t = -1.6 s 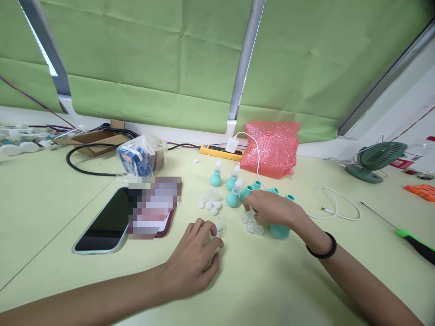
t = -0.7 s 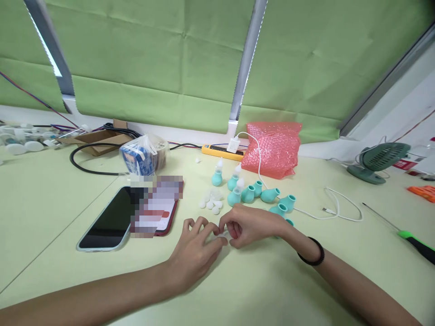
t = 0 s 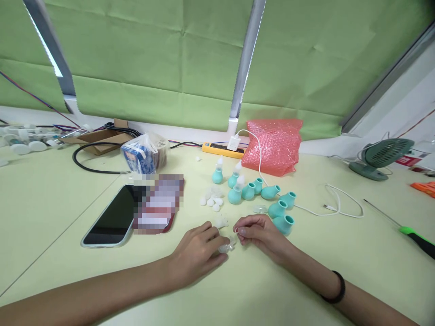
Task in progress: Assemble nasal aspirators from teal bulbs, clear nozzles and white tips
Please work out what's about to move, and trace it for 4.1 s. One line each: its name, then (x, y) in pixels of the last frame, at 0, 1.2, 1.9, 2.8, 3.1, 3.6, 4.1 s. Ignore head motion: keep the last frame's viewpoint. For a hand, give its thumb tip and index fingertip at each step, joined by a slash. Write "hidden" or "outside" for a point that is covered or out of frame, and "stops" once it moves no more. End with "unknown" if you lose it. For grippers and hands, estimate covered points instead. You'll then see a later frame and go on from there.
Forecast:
right hand: (238, 234)/(235, 231) (234, 237)/(228, 239) (233, 245)/(227, 243) (233, 247)/(230, 244) (234, 247)/(231, 248) stops

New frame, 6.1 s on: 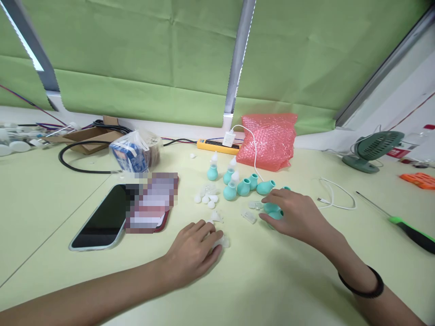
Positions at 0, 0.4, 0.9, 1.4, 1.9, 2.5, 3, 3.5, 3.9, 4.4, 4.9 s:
teal bulb: (275, 216) (266, 219) (238, 245) (212, 246) (204, 247) (207, 250) (209, 254) (204, 252) (188, 217) (196, 232) (199, 241)
clear nozzle: (223, 242) (220, 236) (223, 243) (232, 242) (231, 246) (230, 250) (229, 253) (227, 246) (208, 204) (216, 224) (220, 236)
white cone tip: (215, 216) (215, 216) (215, 216) (215, 216) (215, 216) (215, 216) (215, 216) (215, 216) (215, 216) (224, 220) (233, 233)
left hand: (218, 244)/(223, 238) (217, 240)/(224, 228) (219, 253)/(227, 237) (220, 253)/(228, 237) (221, 256)/(221, 238) (223, 257)/(222, 246) (224, 258)/(222, 249) (217, 255)/(224, 241) (204, 212)/(203, 211) (212, 232)/(214, 222) (218, 244)/(220, 234)
right hand: (265, 212)/(264, 204) (263, 222)/(258, 212) (225, 250)/(225, 236) (237, 253)/(242, 241) (232, 252)/(228, 241) (232, 258)/(227, 246) (225, 255)/(222, 261) (242, 216)/(241, 208) (222, 248)/(209, 228) (233, 225)/(226, 221) (239, 234)/(239, 233)

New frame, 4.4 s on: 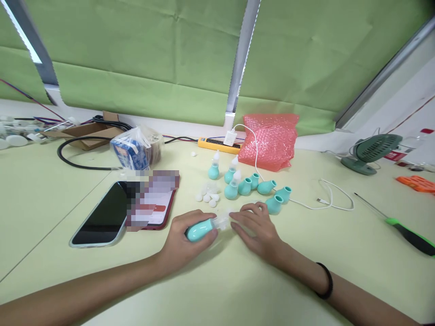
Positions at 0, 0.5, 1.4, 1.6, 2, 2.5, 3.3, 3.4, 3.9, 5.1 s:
teal bulb: (200, 230) (203, 238) (204, 246) (204, 246) (204, 246) (204, 244) (256, 157) (248, 164) (245, 169) (245, 169)
clear nozzle: (220, 222) (224, 234) (223, 241) (222, 241) (221, 241) (223, 240) (266, 148) (253, 155) (248, 161) (248, 161)
clear nozzle: (251, 215) (251, 215) (251, 215) (251, 215) (251, 215) (251, 215) (251, 215) (251, 215) (251, 215) (221, 236)
white cone tip: (227, 218) (237, 231) (235, 239) (233, 239) (232, 238) (235, 238) (272, 142) (256, 149) (251, 156) (251, 156)
left hand: (216, 230)/(218, 220) (222, 241)/(224, 232) (222, 248)/(226, 243) (222, 247)/(226, 243) (221, 247)/(225, 242) (223, 248)/(226, 237) (201, 236)/(219, 243) (204, 232)/(220, 239) (203, 220)/(208, 223) (219, 240)/(221, 229)
right hand: (236, 224)/(229, 219) (243, 232)/(243, 231) (239, 245)/(240, 244) (238, 247)/(240, 245) (235, 248)/(241, 247) (237, 248)/(240, 242) (275, 132)/(272, 139) (254, 143)/(255, 150) (260, 164)/(258, 164) (232, 233)/(234, 232)

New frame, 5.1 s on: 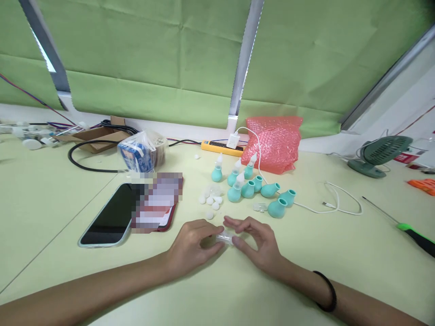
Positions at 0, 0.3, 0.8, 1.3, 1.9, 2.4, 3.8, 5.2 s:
left hand: (222, 243)/(224, 232) (218, 243)/(221, 240) (220, 241)/(227, 238) (222, 240)/(226, 227) (223, 240)/(227, 227) (223, 239)/(227, 234) (222, 240)/(220, 239) (225, 246)/(230, 243)
right hand: (235, 236)/(238, 235) (231, 225)/(228, 215) (230, 223)/(226, 223) (231, 237)/(226, 234) (232, 238)/(225, 237) (234, 241)/(227, 239) (240, 249)/(231, 251) (277, 210)/(290, 211)

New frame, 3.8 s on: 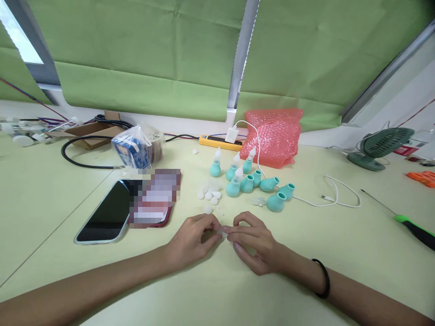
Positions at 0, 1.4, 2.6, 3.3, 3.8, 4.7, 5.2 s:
teal bulb: (275, 202) (276, 200) (244, 238) (245, 247) (213, 237) (203, 237) (202, 236)
clear nozzle: (223, 232) (227, 233) (224, 235) (228, 246) (213, 213) (217, 229) (217, 228)
white cone tip: hidden hidden hidden hidden hidden (218, 198) (226, 203)
left hand: (219, 235)/(218, 234) (222, 241)/(228, 238) (223, 239)/(228, 240) (226, 254)/(238, 249) (221, 215)/(227, 215) (219, 234)/(223, 233) (219, 233)/(222, 234)
right hand: (238, 244)/(228, 246) (276, 204)/(289, 205) (247, 235)/(237, 234) (241, 261)/(246, 259) (246, 224)/(245, 201) (217, 201)/(214, 196) (225, 208)/(224, 200)

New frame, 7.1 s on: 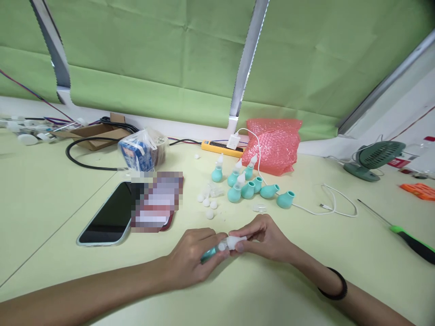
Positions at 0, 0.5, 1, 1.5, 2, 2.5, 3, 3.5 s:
teal bulb: (209, 254) (279, 217) (281, 205) (285, 206) stops
clear nozzle: (223, 245) (285, 201) (285, 196) (289, 198) stops
white cone tip: (235, 242) (290, 194) (288, 190) (294, 193) stops
left hand: (225, 251)/(232, 245) (220, 245)/(232, 240) (218, 248)/(229, 249) (228, 263)/(238, 239) (225, 261)/(234, 244) (223, 257)/(232, 250) (218, 247)/(230, 246) (219, 247)/(225, 253)
right hand: (236, 252)/(224, 238) (289, 183)/(289, 192) (290, 181)/(293, 188) (294, 177)/(300, 188) (289, 183)/(301, 194) (290, 177)/(297, 183) (258, 215)/(256, 219) (274, 215)/(260, 214)

